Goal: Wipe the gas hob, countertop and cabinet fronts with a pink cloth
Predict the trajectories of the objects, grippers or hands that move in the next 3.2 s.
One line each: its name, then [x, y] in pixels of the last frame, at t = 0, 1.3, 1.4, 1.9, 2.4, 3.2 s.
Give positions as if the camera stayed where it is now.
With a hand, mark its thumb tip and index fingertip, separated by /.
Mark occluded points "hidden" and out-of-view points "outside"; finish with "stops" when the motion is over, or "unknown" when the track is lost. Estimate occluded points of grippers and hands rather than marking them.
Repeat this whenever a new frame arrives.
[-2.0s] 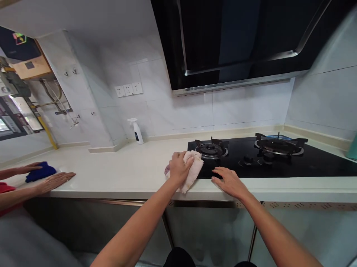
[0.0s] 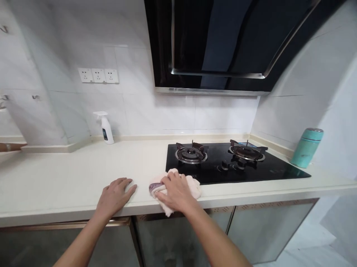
pink cloth with purple stripe: [174, 191] [213, 176] [214, 178] [257, 181] [283, 179] [176, 195]
right hand: [159, 192]/[164, 184] [204, 171]/[207, 169] [205, 173]/[208, 170] [256, 173]/[257, 176] [277, 171]/[283, 171] [163, 196]/[166, 184]

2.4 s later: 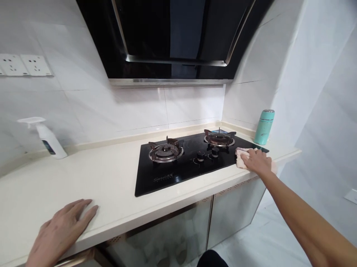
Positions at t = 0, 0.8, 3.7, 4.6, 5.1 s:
pink cloth with purple stripe: [248, 159] [148, 206] hidden hidden [204, 148]
left hand: [91, 207]/[90, 203] [93, 208]/[91, 203] [89, 208]/[88, 205] [86, 213]/[89, 208] unknown
right hand: [243, 154]/[248, 153] [131, 214]/[134, 198] unknown

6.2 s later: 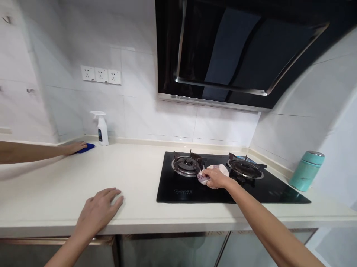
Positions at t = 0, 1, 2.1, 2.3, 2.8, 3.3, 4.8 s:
pink cloth with purple stripe: [213, 174] [174, 200] [191, 208] [158, 204] [162, 212] [149, 218] [55, 227]
left hand: [120, 197]/[120, 194] [119, 198]/[120, 196] [119, 196]/[119, 193] [119, 196]/[119, 194] [172, 205]/[169, 189] [156, 213]/[154, 203] [51, 219]/[47, 219]
right hand: [210, 183]/[205, 180] [160, 208]/[158, 200] [170, 212]/[177, 203] [133, 218]/[142, 203] [194, 192]/[191, 188] [193, 198]/[191, 190] [195, 202]/[194, 194]

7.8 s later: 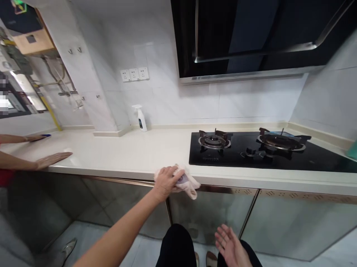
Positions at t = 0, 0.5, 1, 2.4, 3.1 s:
pink cloth with purple stripe: [183, 182] [183, 181] [211, 180] [202, 172] [263, 178]
left hand: [180, 185]/[183, 172] [183, 182]/[182, 168] [201, 185]/[199, 166] [183, 176]/[182, 168] [192, 177]/[191, 170]
right hand: [230, 225]/[219, 226] [203, 192]/[199, 184] [196, 190]/[198, 174] [197, 183]/[194, 173] [248, 184]/[253, 174]

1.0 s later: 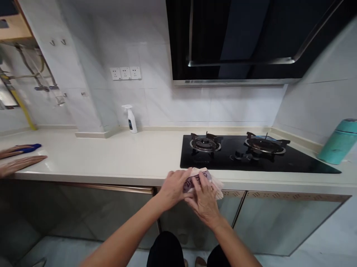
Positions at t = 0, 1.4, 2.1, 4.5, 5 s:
pink cloth with purple stripe: [201, 183] [193, 176] [250, 180] hidden [217, 198]
left hand: [191, 189]/[190, 170] [173, 180]/[173, 172] [183, 181]/[182, 173] [191, 183]/[186, 176] [192, 184]/[190, 175]
right hand: [186, 195]/[189, 178] [187, 187]/[185, 176] [237, 186]/[241, 176] unknown

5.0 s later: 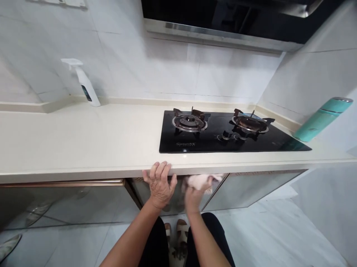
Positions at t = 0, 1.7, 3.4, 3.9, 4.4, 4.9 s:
pink cloth with purple stripe: [200, 182] hidden [121, 192] [148, 205] [179, 197] [129, 213]
left hand: [173, 173]/[171, 164] [176, 183]/[174, 168] [115, 187]/[111, 189] [141, 198]/[136, 191] [179, 197]/[177, 187] [111, 203]/[118, 198]

